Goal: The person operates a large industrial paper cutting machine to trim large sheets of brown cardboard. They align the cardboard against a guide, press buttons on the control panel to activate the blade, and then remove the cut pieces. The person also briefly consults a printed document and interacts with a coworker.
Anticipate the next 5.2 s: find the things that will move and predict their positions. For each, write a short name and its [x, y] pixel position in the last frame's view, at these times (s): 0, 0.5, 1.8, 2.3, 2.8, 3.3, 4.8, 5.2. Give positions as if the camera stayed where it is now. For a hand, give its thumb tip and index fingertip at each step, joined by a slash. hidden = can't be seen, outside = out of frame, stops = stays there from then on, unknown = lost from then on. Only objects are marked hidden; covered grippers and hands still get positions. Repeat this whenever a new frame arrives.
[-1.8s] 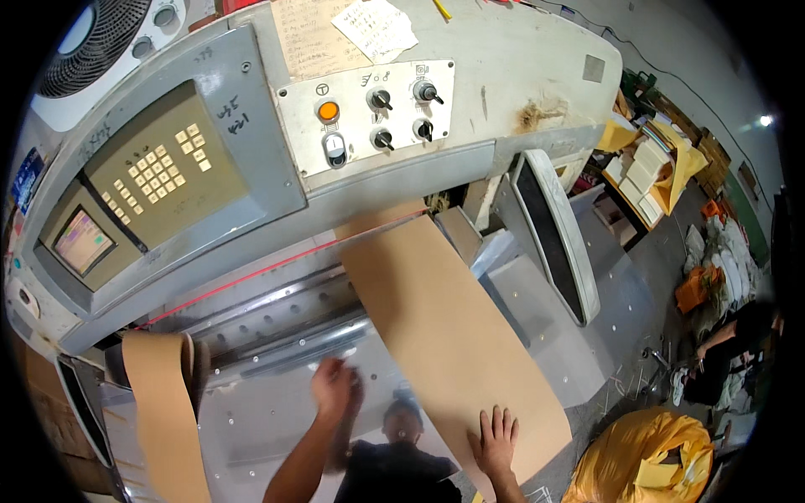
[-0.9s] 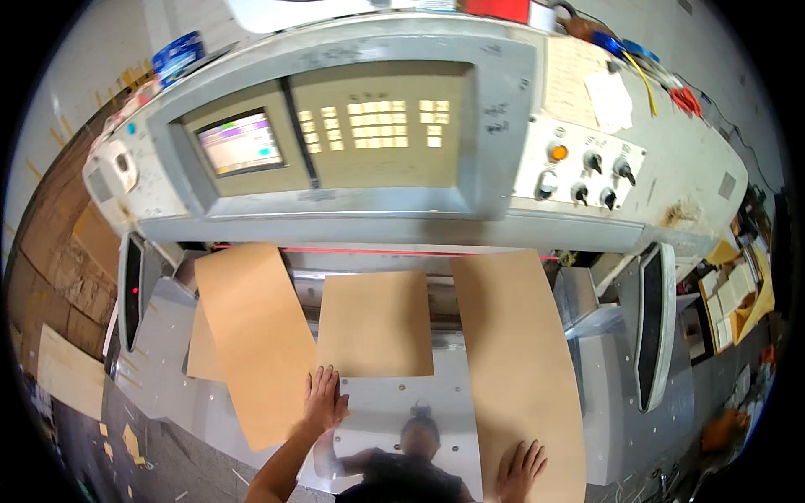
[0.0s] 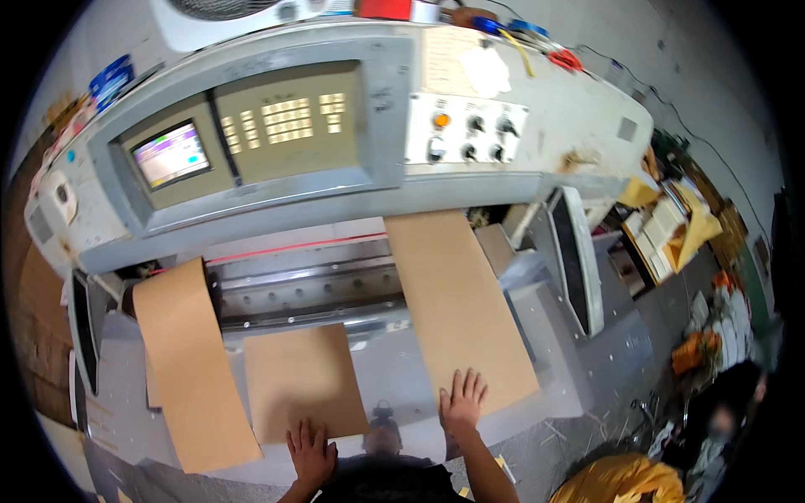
left hand: [333, 447]/[323, 426] [341, 439]/[329, 418] [214, 472]/[223, 469] [211, 461]/[217, 476] [202, 464]/[211, 462] [212, 461]/[211, 456] [203, 454]/[214, 456] [203, 449]/[212, 453]
right hand: [442, 392]/[459, 372] [433, 364]/[451, 346] [460, 442]/[458, 448] [452, 447]/[456, 435] [454, 440]/[451, 445] [453, 443]/[453, 451] [449, 442]/[451, 450] [448, 442]/[447, 445]

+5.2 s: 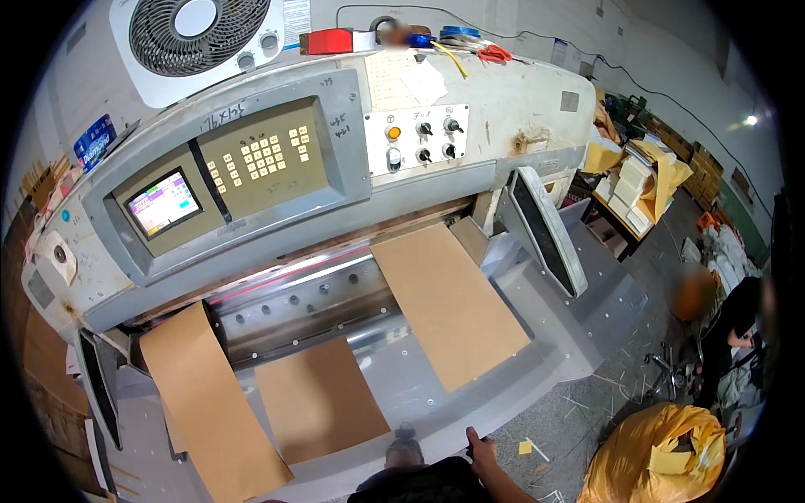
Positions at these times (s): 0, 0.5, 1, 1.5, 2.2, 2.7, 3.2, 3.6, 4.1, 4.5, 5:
large brown cardboard sheet: [450, 304] [450, 304] [465, 333] [453, 325] [434, 281] stops
square brown cardboard piece: [321, 400] [321, 400] [321, 400] [321, 400] [344, 419] [341, 426] [328, 421] stops
rectangular brown cardboard piece: hidden hidden [406, 225] [385, 250] [295, 335] [298, 344] stops
left hand: [235, 487]/[245, 491] [231, 488]/[233, 497] [366, 314]/[359, 291] [358, 275]/[349, 260] [297, 391]/[276, 381] [296, 399]/[277, 388] [384, 384]/[378, 365] [439, 365]/[433, 341] [436, 360]/[431, 338] stops
right hand: [469, 430]/[470, 434] [481, 412]/[491, 409] [482, 434]/[490, 416] [479, 429]/[488, 410] [432, 347]/[446, 331] [431, 340]/[445, 325] [485, 400]/[498, 383] [489, 425]/[502, 408] stops

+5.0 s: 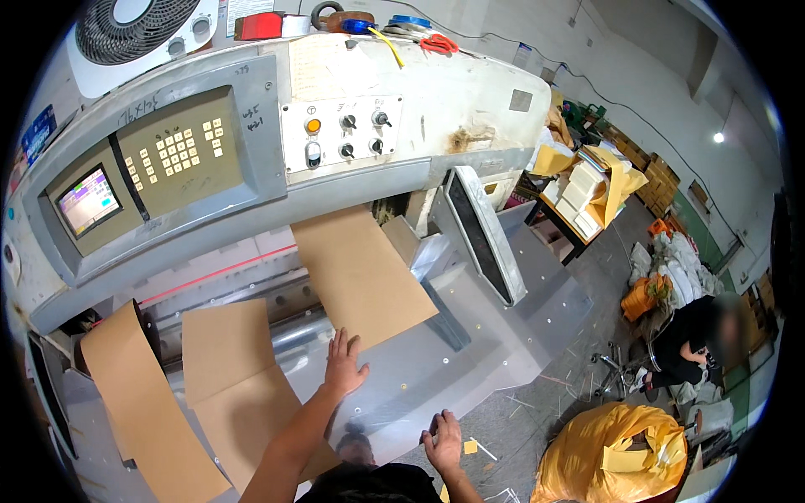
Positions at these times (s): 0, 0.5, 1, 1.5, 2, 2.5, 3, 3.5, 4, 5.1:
large brown cardboard sheet: [364, 278] [357, 285] [357, 285] [357, 285] [357, 285] [357, 285] [357, 285] [357, 285] [426, 354] [412, 352]
square brown cardboard piece: [252, 425] [252, 425] [252, 425] [252, 425] [252, 425] [252, 425] [252, 425] [252, 425] [287, 400] [295, 379]
rectangular brown cardboard piece: [228, 348] [228, 348] [228, 348] [228, 348] [228, 348] [228, 348] [228, 348] [228, 348] [220, 330] [220, 327]
left hand: [365, 364]/[357, 341] outside outside outside outside outside outside [190, 484]/[182, 484] [262, 376]/[230, 346] [375, 377]/[381, 378]
right hand: [426, 434]/[442, 417] [429, 432]/[418, 430] [419, 424]/[414, 435] [413, 427]/[415, 440] [408, 430]/[410, 440] [406, 432]/[408, 439] [403, 434]/[409, 444] [401, 397]/[403, 389] [459, 401]/[475, 387] [383, 397]/[388, 377]

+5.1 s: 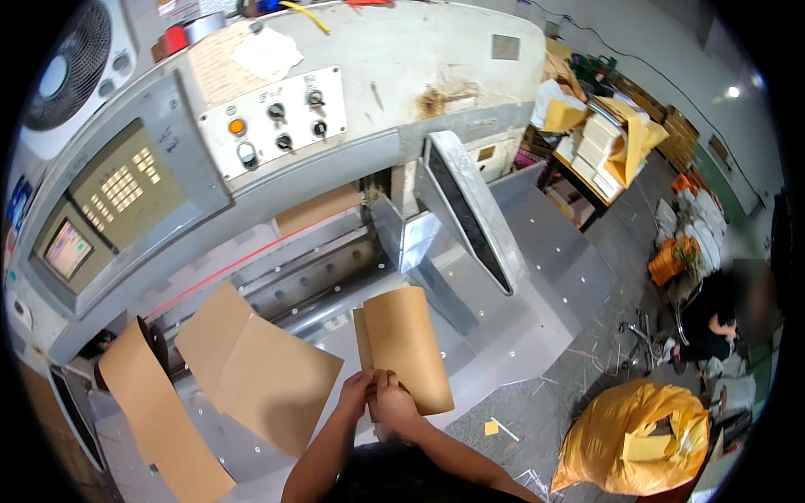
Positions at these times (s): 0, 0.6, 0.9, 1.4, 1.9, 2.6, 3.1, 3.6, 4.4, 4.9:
large brown cardboard sheet: [402, 348] [401, 349] [395, 353] [452, 316] [496, 327] [479, 337] stops
square brown cardboard piece: [279, 384] [279, 384] [279, 384] [279, 384] [279, 384] [279, 384] [285, 441] [309, 451] [303, 421] [317, 444]
rectangular brown cardboard piece: [211, 337] [211, 337] [211, 337] [211, 337] [211, 337] [211, 337] [264, 346] [315, 389] [486, 361] [425, 386]
narrow brown cardboard strip: [317, 210] [317, 210] [317, 210] [321, 219] [324, 227] [290, 391] [323, 416] [355, 447] [491, 387] [438, 437]
left hand: [370, 373]/[378, 373] [369, 372]/[377, 376] [375, 381]/[375, 379] [305, 288]/[301, 277] [290, 256]/[291, 251] [254, 405]/[250, 391] [240, 375]/[225, 363] [280, 434]/[273, 421] [254, 430]/[259, 428] [292, 477]/[293, 471]
right hand: [377, 396]/[382, 374] [410, 391]/[418, 356] [390, 402]/[392, 371] [472, 363]/[498, 340] [545, 403]/[535, 391] [397, 438]/[405, 435] [347, 439]/[364, 416] [372, 469]/[384, 465] [513, 390]/[510, 390] [457, 422]/[452, 414]

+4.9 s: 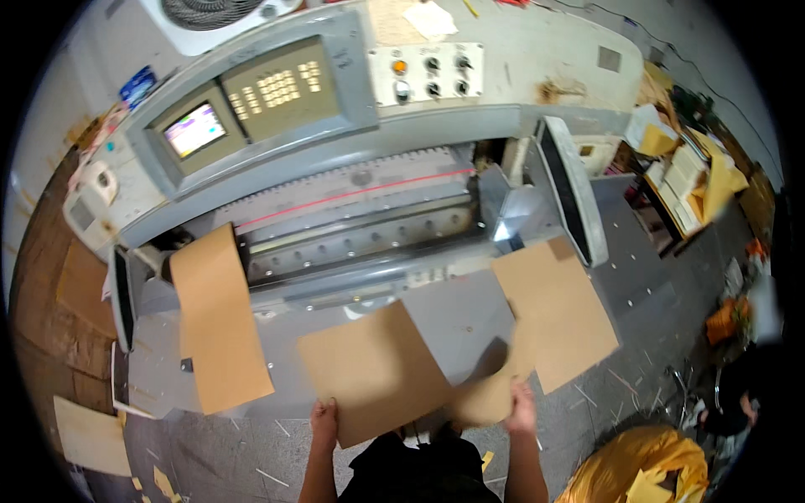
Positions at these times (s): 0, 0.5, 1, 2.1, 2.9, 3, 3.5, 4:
large brown cardboard sheet: [557, 312] [557, 312] [557, 312] [557, 312] [641, 288] [613, 282] hidden hidden
long curled brown cardboard sheet: [220, 321] [220, 321] [297, 331] [570, 315] stops
square brown cardboard piece: [374, 372] [383, 376] [502, 386] [675, 496] outside [676, 494] hidden hidden
rectangular brown cardboard piece: [496, 338] [430, 341] [492, 388] hidden hidden hidden hidden hidden
narrow brown cardboard strip: [497, 384] [430, 403] [498, 444] outside outside [666, 501] hidden hidden
left hand: [334, 400]/[337, 395] [279, 373]/[273, 369] [378, 421]/[365, 379] [534, 345]/[535, 324] [598, 340]/[609, 311] [580, 314]/[581, 287] [658, 414]/[657, 394] [653, 424]/[651, 411]
right hand: [513, 382]/[510, 373] [453, 395]/[454, 391] [519, 444]/[523, 445] outside outside outside unknown

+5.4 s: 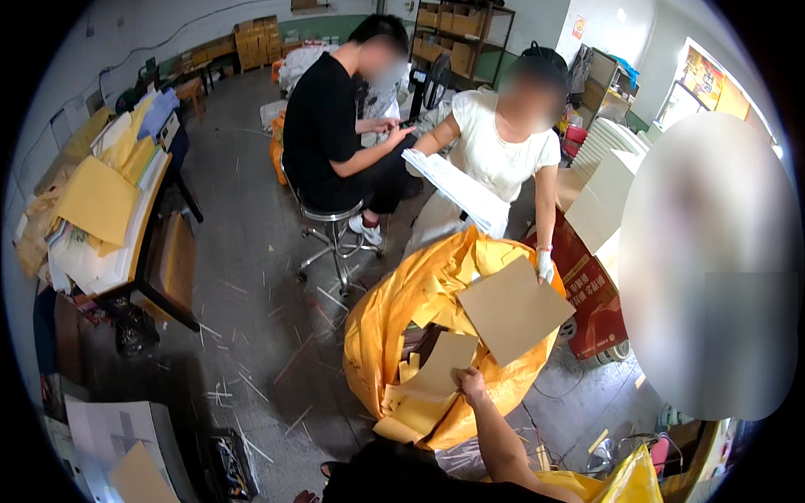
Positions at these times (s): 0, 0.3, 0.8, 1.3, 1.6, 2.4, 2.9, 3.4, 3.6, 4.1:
large brown cardboard sheet: [141, 475] [141, 475] [141, 475] [141, 475] [149, 486] [154, 466] [136, 425] [146, 481] [140, 446] [141, 442]
long curled brown cardboard sheet: outside outside outside outside hidden outside outside outside outside [127, 471]
left hand: [306, 484]/[306, 479] [307, 489]/[307, 486] outside outside outside [251, 502]/[254, 494] outside outside [178, 484]/[170, 477] [158, 481]/[147, 473]
right hand: [458, 372]/[456, 368] [470, 367]/[470, 364] [337, 420]/[338, 414] [250, 481]/[259, 475] [194, 479]/[199, 480] [193, 437]/[193, 433] [154, 374]/[152, 371] [167, 439]/[163, 430] [174, 439]/[172, 434] [271, 410]/[273, 417]

